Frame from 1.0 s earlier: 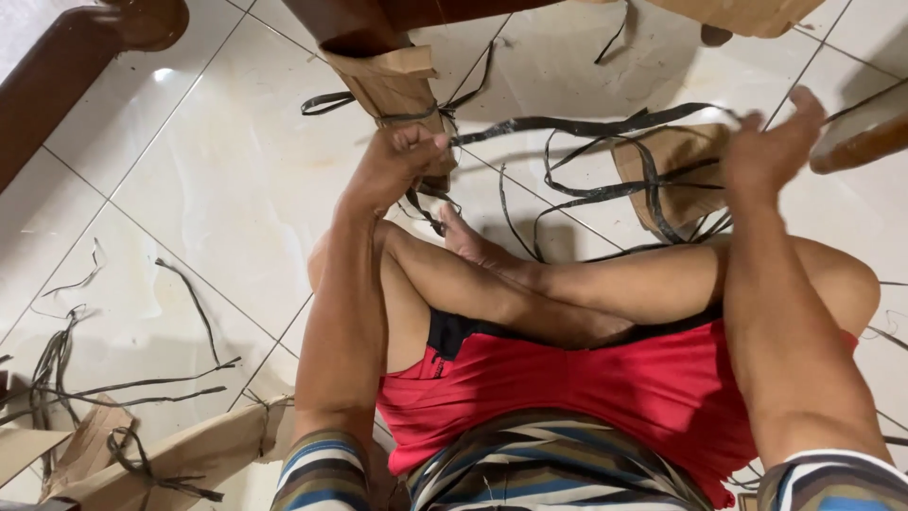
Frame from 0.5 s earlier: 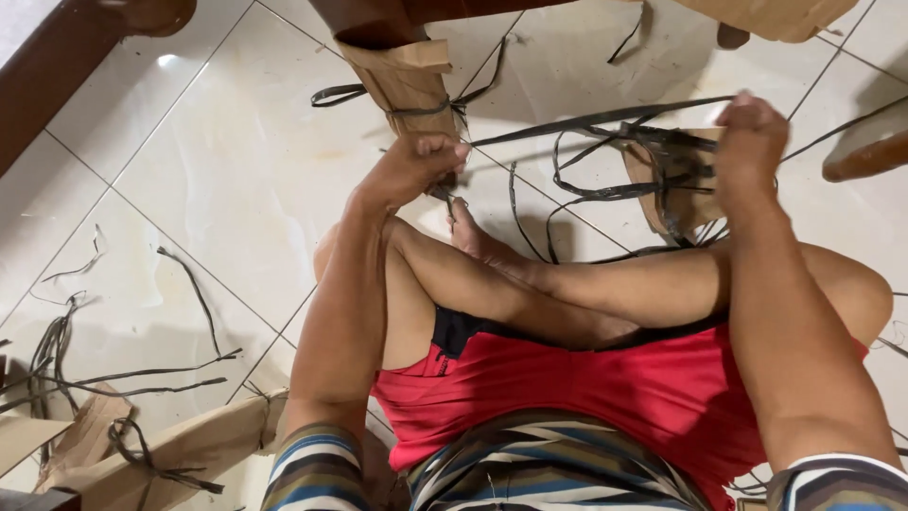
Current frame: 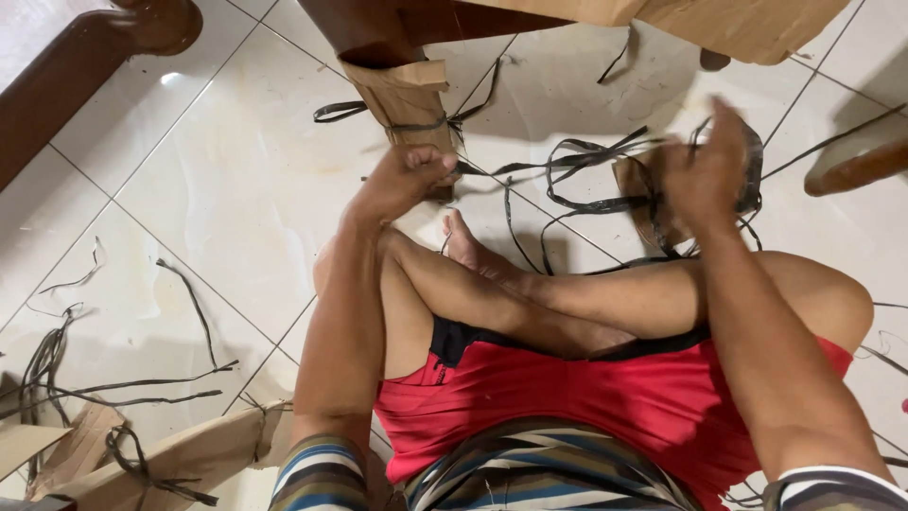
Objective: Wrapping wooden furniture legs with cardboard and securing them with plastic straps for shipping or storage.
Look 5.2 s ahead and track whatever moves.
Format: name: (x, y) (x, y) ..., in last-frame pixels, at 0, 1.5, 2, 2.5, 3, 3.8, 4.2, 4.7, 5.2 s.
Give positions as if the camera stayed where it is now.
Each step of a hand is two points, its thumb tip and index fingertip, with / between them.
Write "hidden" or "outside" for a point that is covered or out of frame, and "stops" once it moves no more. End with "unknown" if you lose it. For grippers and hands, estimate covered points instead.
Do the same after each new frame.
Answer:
long black plastic strap: (575, 159) (471, 134) (461, 125) (465, 127) outside outside outside (398, 36) (396, 24)
left hand: (457, 155)/(437, 174) (478, 135)/(482, 136) (365, 59)/(386, 69) (352, 6)/(368, 16) (355, 17)/(354, 36) (349, 8)/(338, 36) (371, 30)/(356, 24) (411, 68)/(414, 68) (418, 69)/(424, 64)
right hand: (663, 136)/(686, 112) (507, 144)/(505, 150) (494, 142)/(485, 146) (493, 143)/(491, 147) outside outside (373, 4)/outside (426, 53)/(433, 74) (414, 58)/(414, 50)

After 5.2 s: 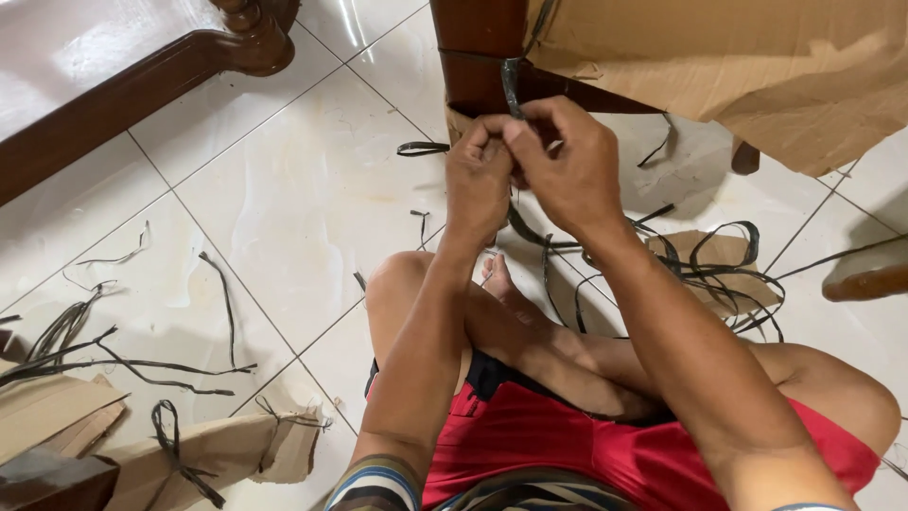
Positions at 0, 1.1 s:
left hand: (518, 128)/(523, 125) (504, 113)/(499, 131)
right hand: (524, 119)/(523, 113) (507, 175)/(512, 190)

